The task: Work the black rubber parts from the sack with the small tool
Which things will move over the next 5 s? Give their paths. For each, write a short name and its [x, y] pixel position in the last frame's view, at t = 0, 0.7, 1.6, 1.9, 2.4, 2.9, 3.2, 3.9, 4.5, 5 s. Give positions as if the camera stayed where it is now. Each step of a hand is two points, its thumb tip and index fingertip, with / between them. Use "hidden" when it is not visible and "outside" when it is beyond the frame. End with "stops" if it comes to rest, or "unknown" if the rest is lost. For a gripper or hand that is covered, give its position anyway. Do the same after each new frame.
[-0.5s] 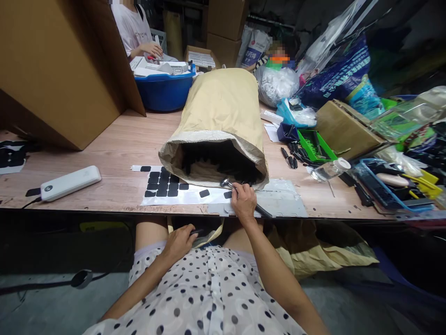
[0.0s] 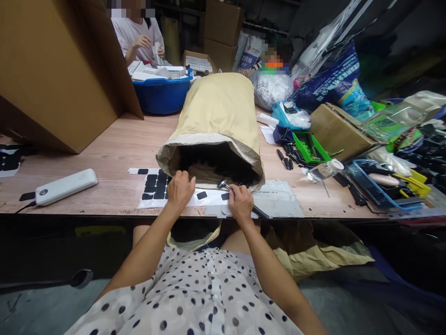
small hammer with black handle: [244, 200] [246, 201] [233, 210] [237, 205] [241, 200] [240, 200] [241, 200] [240, 199] [243, 201] [238, 207]
black rubber part: hidden [210, 193] [208, 194] [210, 193] [209, 195] [200, 233] hidden hidden hidden hidden
left hand: [192, 179]/[190, 180] [208, 195]/[209, 192] [208, 196]/[209, 193] [207, 196]/[208, 193] [207, 197]/[207, 194] [197, 234]/[199, 232] [186, 236]/[187, 235] unknown
right hand: [231, 191]/[228, 186] [235, 189]/[232, 182] [222, 199]/[215, 191] [225, 193]/[219, 186] [229, 190]/[224, 185] [228, 190]/[224, 185] [228, 190]/[224, 186] [227, 190]/[224, 186] [231, 189]/[227, 184] [227, 194]/[221, 185]

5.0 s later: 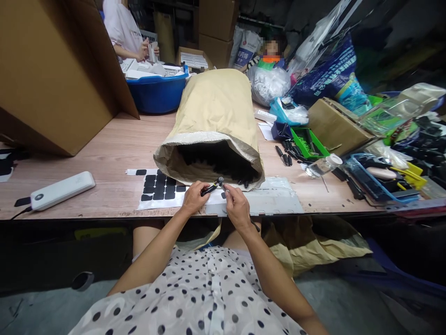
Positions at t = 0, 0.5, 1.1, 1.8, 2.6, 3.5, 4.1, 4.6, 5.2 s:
left hand: [206, 194]/[210, 187] [208, 192]/[211, 190] [208, 192]/[211, 189] [209, 193]/[210, 191] [198, 229]/[198, 232] unknown

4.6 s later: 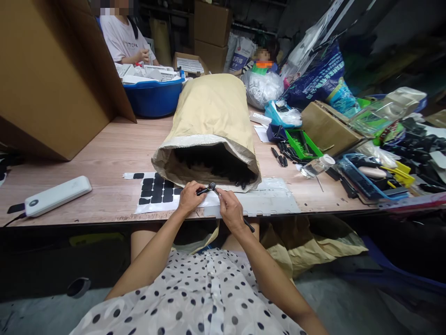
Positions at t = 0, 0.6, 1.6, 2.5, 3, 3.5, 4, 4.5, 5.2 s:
small hammer with black handle: [231, 207] [232, 205] [241, 199] stops
left hand: [203, 194]/[206, 190] [204, 193]/[207, 189] [203, 193]/[206, 191] [181, 238]/[183, 243] [216, 178]/[218, 176] [219, 176]/[219, 173] [204, 181]/[205, 178] [210, 180]/[209, 179] [201, 195]/[203, 192]
right hand: [221, 195]/[215, 188] [221, 194]/[214, 186] [227, 188]/[224, 184] stops

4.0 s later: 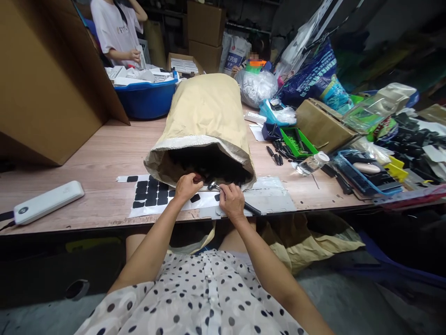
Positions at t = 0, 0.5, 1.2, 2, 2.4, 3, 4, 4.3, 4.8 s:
small hammer with black handle: [236, 199] [236, 199] [236, 200] [227, 210] [225, 209] [235, 200] stops
left hand: [200, 182]/[201, 179] [206, 181]/[205, 180] [197, 197]/[199, 193] [198, 198]/[201, 194] [198, 199]/[201, 195] [195, 192]/[198, 195] [194, 191]/[197, 189] [190, 180]/[189, 179] [200, 196]/[201, 191]
right hand: [222, 190]/[218, 186] [222, 190]/[218, 186] [223, 190]/[219, 186] [215, 199]/[207, 191] [213, 197]/[206, 191] [222, 191]/[218, 186] [221, 190]/[217, 185] [221, 190]/[217, 185] [227, 190]/[222, 184]

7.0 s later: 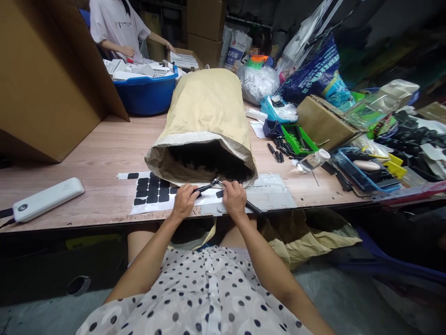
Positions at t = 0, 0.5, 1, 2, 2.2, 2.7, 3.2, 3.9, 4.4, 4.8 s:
small hammer with black handle: [238, 197] [237, 197] [236, 196] [237, 197] [229, 204] [228, 203] [233, 198] stops
black rubber part: hidden hidden hidden [201, 189] [201, 190] [200, 190] [202, 190] [201, 187] [202, 206] hidden
left hand: [196, 192]/[200, 192] [185, 233]/[185, 236] [196, 171]/[195, 171] [198, 193]/[199, 190] [198, 194]/[199, 190] [199, 194]/[200, 191] [199, 194]/[200, 190] [195, 189]/[198, 190] [197, 208]/[199, 207] [184, 235]/[187, 234]
right hand: [224, 187]/[221, 183] [224, 187]/[220, 183] [223, 187]/[220, 183] [226, 188]/[220, 182] [221, 192]/[214, 183] [217, 192]/[208, 184] [222, 187]/[215, 180] [226, 189]/[221, 183] stops

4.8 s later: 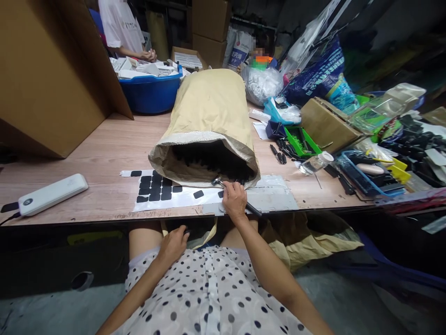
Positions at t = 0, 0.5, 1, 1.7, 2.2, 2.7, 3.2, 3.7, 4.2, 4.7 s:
small hammer with black handle: [238, 197] [237, 197] [236, 197] [237, 197] [231, 200] [227, 204] [238, 197] stops
black rubber part: hidden hidden hidden [202, 186] [204, 187] [202, 188] [205, 188] [189, 232] hidden hidden
left hand: [185, 234]/[188, 232] [196, 175]/[192, 173] [185, 168]/[184, 167] [201, 190]/[202, 187] [203, 190]/[203, 189] [203, 192]/[203, 189] [204, 190]/[203, 190] [190, 235]/[190, 235] [209, 190]/[210, 191] unknown
right hand: [226, 188]/[222, 183] [226, 188]/[222, 183] [225, 188]/[221, 183] [227, 187]/[222, 183] [222, 189]/[214, 180] [216, 192]/[208, 185] [228, 187]/[222, 182] [226, 189]/[222, 183] [223, 191]/[219, 186] [222, 191]/[219, 188]

